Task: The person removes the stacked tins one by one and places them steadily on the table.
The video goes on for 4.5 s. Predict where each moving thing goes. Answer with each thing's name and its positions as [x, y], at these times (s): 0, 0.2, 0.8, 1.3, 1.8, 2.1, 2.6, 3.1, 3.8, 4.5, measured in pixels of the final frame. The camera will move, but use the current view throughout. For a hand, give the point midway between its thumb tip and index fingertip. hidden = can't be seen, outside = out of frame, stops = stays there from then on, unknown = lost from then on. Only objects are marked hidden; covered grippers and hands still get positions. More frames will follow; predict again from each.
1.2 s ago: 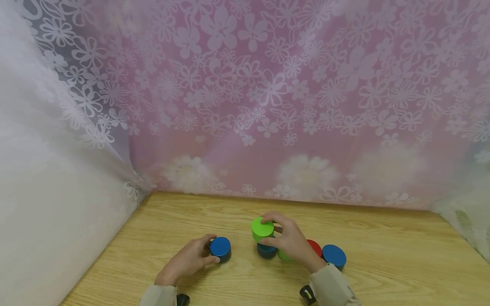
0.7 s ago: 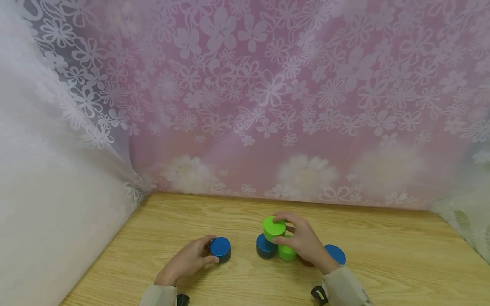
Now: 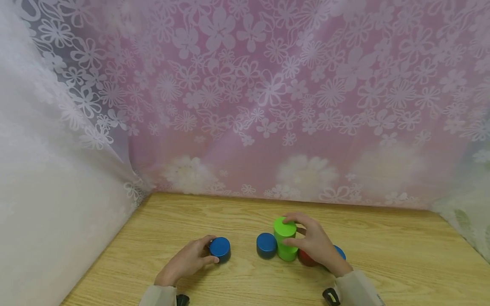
round green tin: [285, 229] [288, 230] [299, 231] [307, 234] [317, 236] [324, 237] [331, 239] [339, 242] [348, 246] [360, 252]
right hand: [287, 230] [289, 231] [300, 231] [308, 234] [318, 237] [325, 237] [334, 241] [341, 243] [350, 243] [365, 256]

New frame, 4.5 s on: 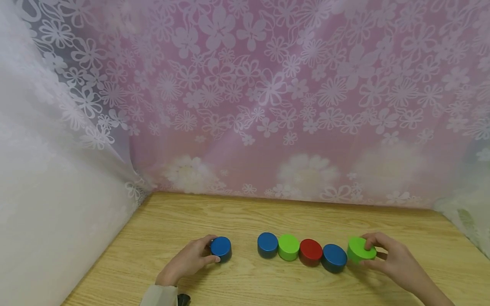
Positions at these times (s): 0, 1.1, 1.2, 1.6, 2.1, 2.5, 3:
round green tin: [361, 252] [359, 263] stops
round blue tin: [221, 249] [221, 249] [221, 249] [221, 249] [221, 250] [228, 248] [243, 245]
left hand: [226, 248] [226, 249] [226, 249] [225, 248] [224, 250] [228, 248] [242, 246]
right hand: [366, 256] [366, 266] [366, 266] [364, 263] [369, 241] [372, 235] [373, 234]

